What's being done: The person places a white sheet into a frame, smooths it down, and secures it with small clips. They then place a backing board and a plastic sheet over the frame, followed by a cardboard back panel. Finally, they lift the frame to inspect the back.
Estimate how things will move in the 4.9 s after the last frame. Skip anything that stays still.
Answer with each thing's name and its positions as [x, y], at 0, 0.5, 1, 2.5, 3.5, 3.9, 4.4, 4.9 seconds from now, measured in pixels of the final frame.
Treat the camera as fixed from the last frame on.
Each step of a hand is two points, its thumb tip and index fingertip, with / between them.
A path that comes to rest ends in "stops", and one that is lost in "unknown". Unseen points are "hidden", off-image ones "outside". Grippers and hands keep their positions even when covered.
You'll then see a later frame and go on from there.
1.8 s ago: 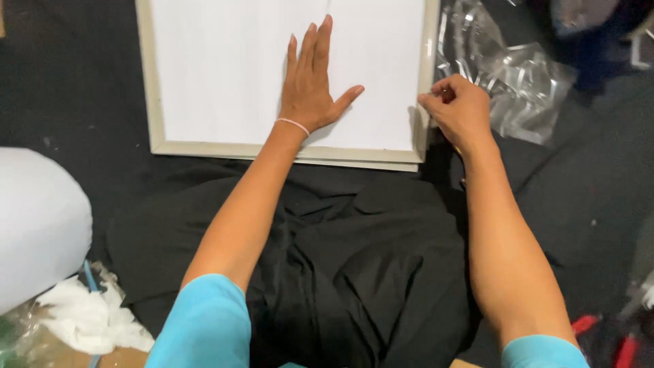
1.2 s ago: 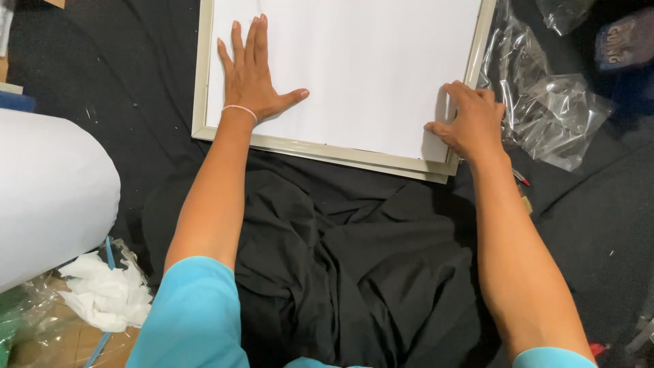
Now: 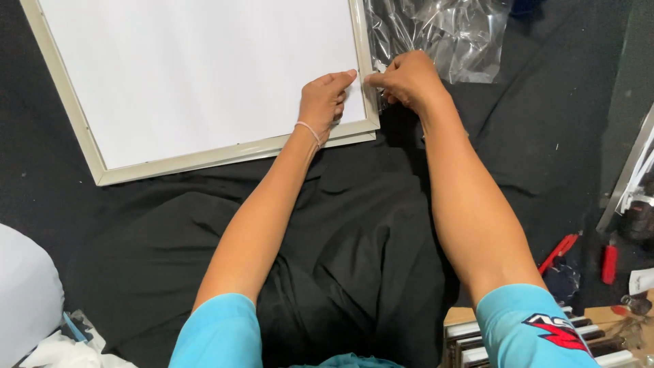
left hand: [356, 72]/[355, 81] [353, 75]/[348, 85] [353, 77]/[351, 86] [355, 82]/[361, 84] [353, 73]/[354, 84] [350, 80]/[343, 84] [353, 81]/[342, 86] [351, 80]/[344, 80]
right hand: [370, 78]/[391, 90] [369, 76]/[393, 84] [372, 82]/[384, 86] [378, 86]/[381, 90] [363, 80]/[376, 86] [364, 81]/[378, 86] [365, 82]/[380, 85] [398, 51]/[405, 64]

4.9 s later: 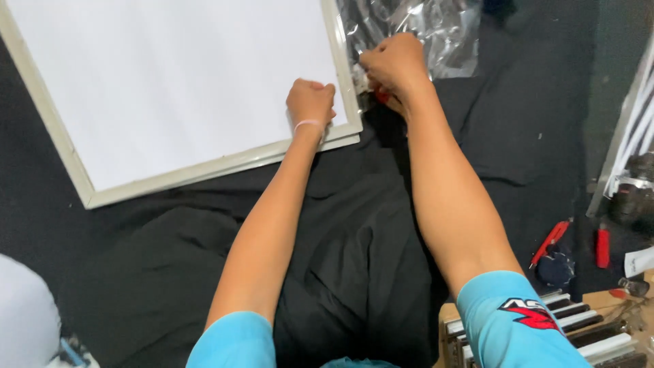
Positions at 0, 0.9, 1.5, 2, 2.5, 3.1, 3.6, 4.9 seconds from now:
left hand: [327, 89]/[321, 89] [299, 134]/[298, 138] [298, 134]/[297, 137] [322, 75]/[316, 63] [294, 39]/[296, 45] outside outside outside
right hand: [371, 58]/[378, 70] outside [514, 21]/[510, 29] [337, 54]/[326, 6] [328, 21]/outside [330, 6]/outside [329, 8]/outside [326, 12]/outside

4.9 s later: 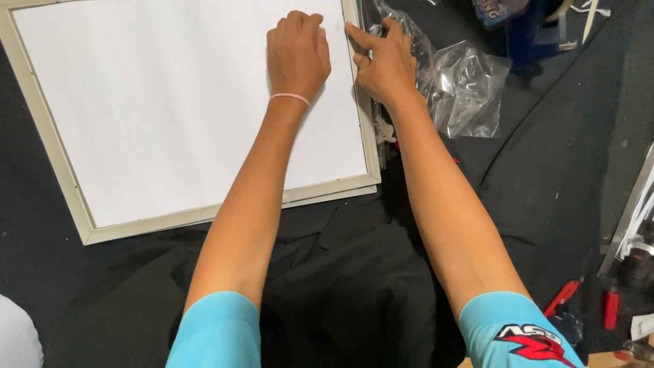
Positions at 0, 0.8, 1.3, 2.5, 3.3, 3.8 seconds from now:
left hand: [322, 32]/[320, 18] [326, 50]/[338, 16] [323, 52]/[335, 22] [325, 56]/[335, 20] [192, 194]/[140, 158] outside
right hand: [359, 57]/[348, 28] [359, 56]/[348, 27] [358, 54]/[348, 25] [357, 53]/[362, 21] [318, 194]/[331, 156] [289, 206]/[305, 173]

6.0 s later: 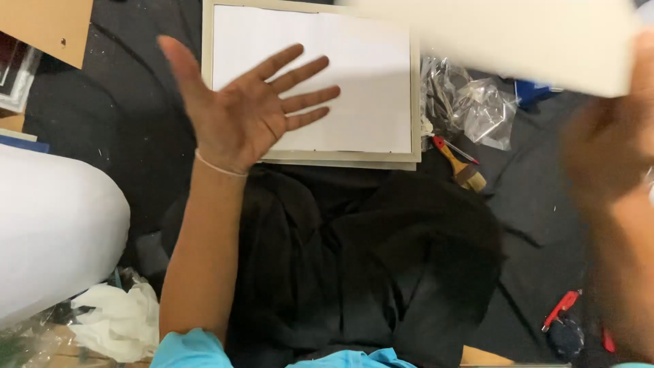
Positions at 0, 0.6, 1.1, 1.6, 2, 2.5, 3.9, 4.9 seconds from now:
beige backing board: [501, 36] [228, 183] [262, 145] [291, 113] [312, 90] [308, 71] stops
left hand: [172, 63]/[304, 44] [147, 195]/[149, 166] unknown
right hand: [574, 93]/[565, 58] [344, 209]/[337, 169] [486, 117]/[515, 139] [422, 67]/[366, 90] [411, 88]/[413, 83] [401, 96]/[415, 89] [362, 106]/[384, 75] [508, 101]/[508, 105]

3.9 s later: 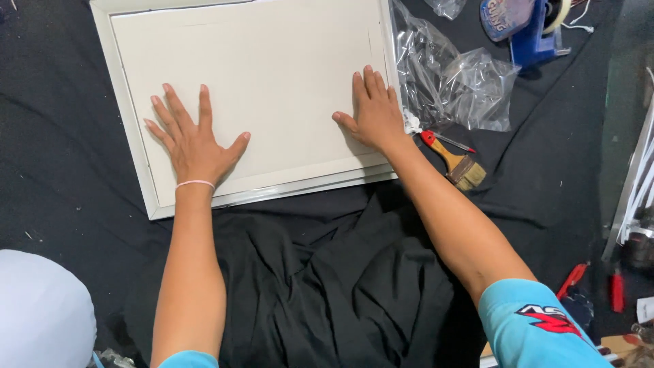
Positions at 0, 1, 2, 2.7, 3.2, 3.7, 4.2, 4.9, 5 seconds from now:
clear plastic sheet: [452, 77] [456, 72] [270, 84] [270, 84] [262, 93] [274, 91] stops
small crumpled white scrap: [411, 123] [411, 123] [411, 123] [390, 144] [421, 171] stops
left hand: [249, 134]/[201, 84] [240, 113]/[183, 77] [175, 95]/[175, 89] [179, 103]/[182, 89] [123, 116]/[120, 112] [153, 135]/[141, 126] [172, 101]/[174, 120] [159, 117]/[153, 112] [163, 105]/[153, 106]
right hand: [335, 113]/[356, 69] [510, 72]/[510, 77] [371, 184]/[350, 155] [376, 167]/[373, 166] [473, 126]/[493, 109] [390, 123]/[403, 97] [347, 132]/[349, 104] [336, 118]/[345, 89] [335, 118]/[343, 88]

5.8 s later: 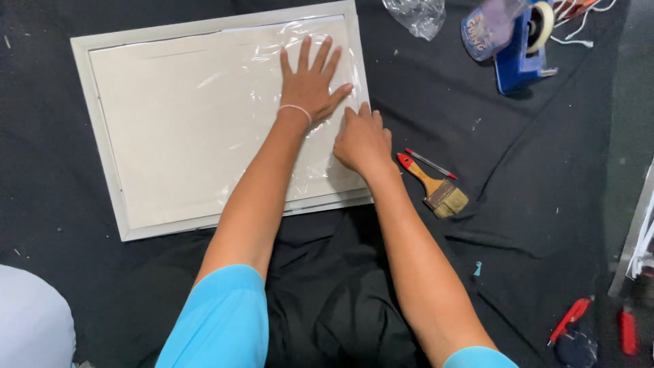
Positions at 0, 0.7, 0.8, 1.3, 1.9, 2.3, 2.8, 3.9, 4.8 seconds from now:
clear plastic sheet: [301, 112] [313, 114] [312, 112] [303, 113] [305, 116] [299, 118] [303, 118] [254, 122] [229, 127]
left hand: [355, 86]/[345, 49] [355, 97]/[346, 48] [354, 97]/[345, 48] [357, 121]/[350, 79] [354, 160]/[362, 144] [354, 165]/[362, 142] [338, 183]/[332, 138] [248, 186]/[214, 154] unknown
right hand: [345, 133]/[349, 109] [363, 118]/[348, 103] [364, 110]/[359, 92] [395, 88]/[389, 75] [396, 84]/[394, 76] [393, 85]/[389, 76] [379, 99]/[378, 91] [301, 177]/[301, 136] [290, 150]/[298, 119]

